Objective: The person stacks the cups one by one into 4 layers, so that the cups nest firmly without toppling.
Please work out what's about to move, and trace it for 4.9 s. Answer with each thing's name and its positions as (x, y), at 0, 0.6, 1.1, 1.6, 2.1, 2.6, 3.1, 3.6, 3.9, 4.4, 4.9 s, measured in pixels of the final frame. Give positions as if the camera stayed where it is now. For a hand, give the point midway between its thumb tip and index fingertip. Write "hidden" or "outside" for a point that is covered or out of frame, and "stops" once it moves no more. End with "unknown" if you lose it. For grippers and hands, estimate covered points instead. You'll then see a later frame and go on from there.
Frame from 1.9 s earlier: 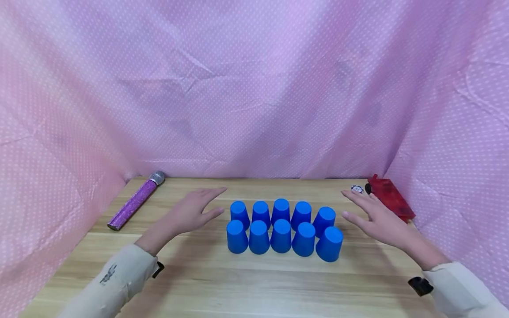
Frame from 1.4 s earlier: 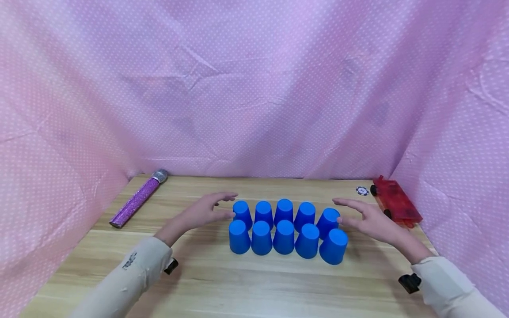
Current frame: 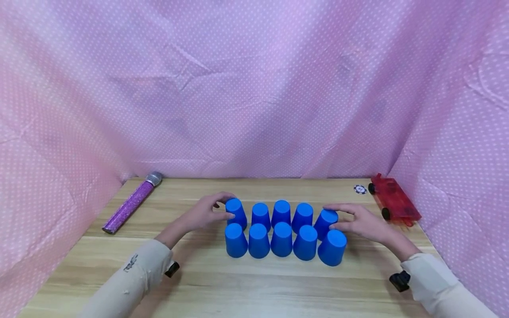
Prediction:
blue plastic cup: (236, 212) (246, 189) (268, 187) (274, 190) (276, 192) stops
left hand: (232, 207) (244, 183) (268, 180) (274, 184) (276, 187) (279, 190) (277, 187) (260, 196) (258, 206) (260, 212) (261, 213)

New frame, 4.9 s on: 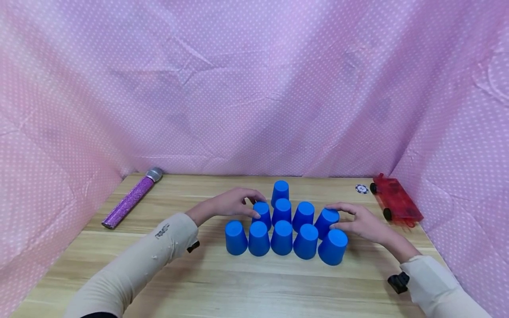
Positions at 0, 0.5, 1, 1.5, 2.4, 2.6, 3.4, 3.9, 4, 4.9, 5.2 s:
blue plastic cup: (328, 222) (327, 221) (327, 207) (313, 194) (303, 193) stops
right hand: (329, 218) (328, 216) (328, 199) (312, 186) (302, 188) (301, 188) (299, 190) (300, 187) (302, 184) (310, 211) (308, 212)

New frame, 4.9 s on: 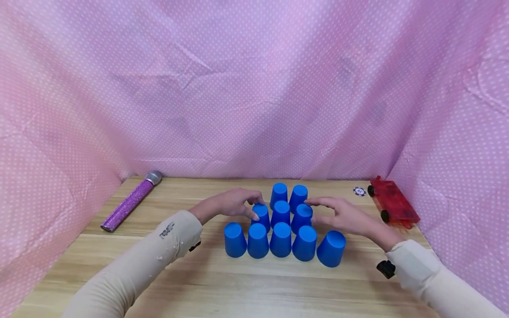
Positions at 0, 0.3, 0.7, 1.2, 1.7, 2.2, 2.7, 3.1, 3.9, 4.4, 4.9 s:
blue plastic cup: (261, 216) (261, 216) (261, 216) (261, 216) (261, 217) (260, 215) (257, 211) (258, 206) (263, 202) stops
left hand: (259, 214) (260, 214) (259, 215) (259, 215) (260, 215) (258, 209) (255, 203) (256, 196) (261, 192) stops

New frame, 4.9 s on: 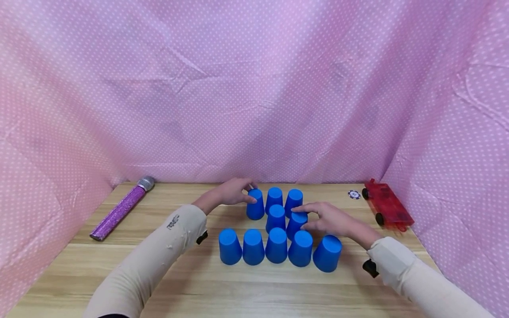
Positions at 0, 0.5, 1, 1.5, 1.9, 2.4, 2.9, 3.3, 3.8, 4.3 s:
blue plastic cup: (297, 223) (297, 223) (297, 223) (297, 223) (297, 223) (297, 223) (298, 224) (299, 223) (309, 218) (321, 209)
left hand: (255, 196) (255, 196) (256, 195) (264, 194) (275, 211) (279, 213) stops

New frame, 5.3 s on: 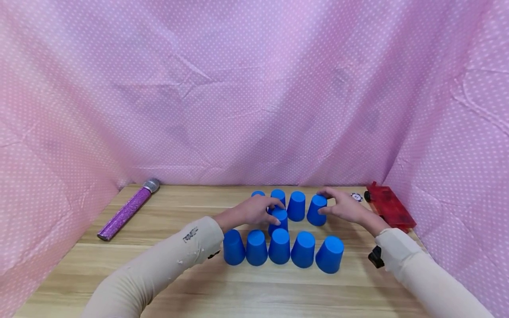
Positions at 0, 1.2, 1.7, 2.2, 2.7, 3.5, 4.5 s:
right hand: (317, 203) (326, 195) (334, 220) (331, 245) stops

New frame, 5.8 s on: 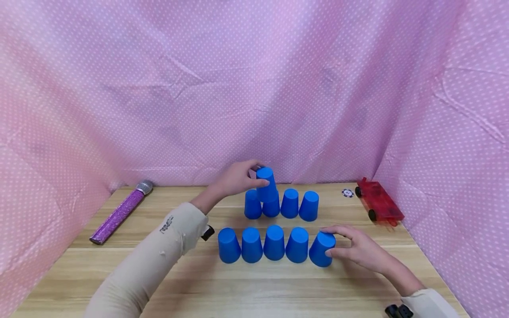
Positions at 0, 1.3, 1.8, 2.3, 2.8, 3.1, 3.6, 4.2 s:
left hand: (265, 176) (261, 174) (260, 174) (260, 174) (260, 174) (261, 174) (259, 170) (235, 197)

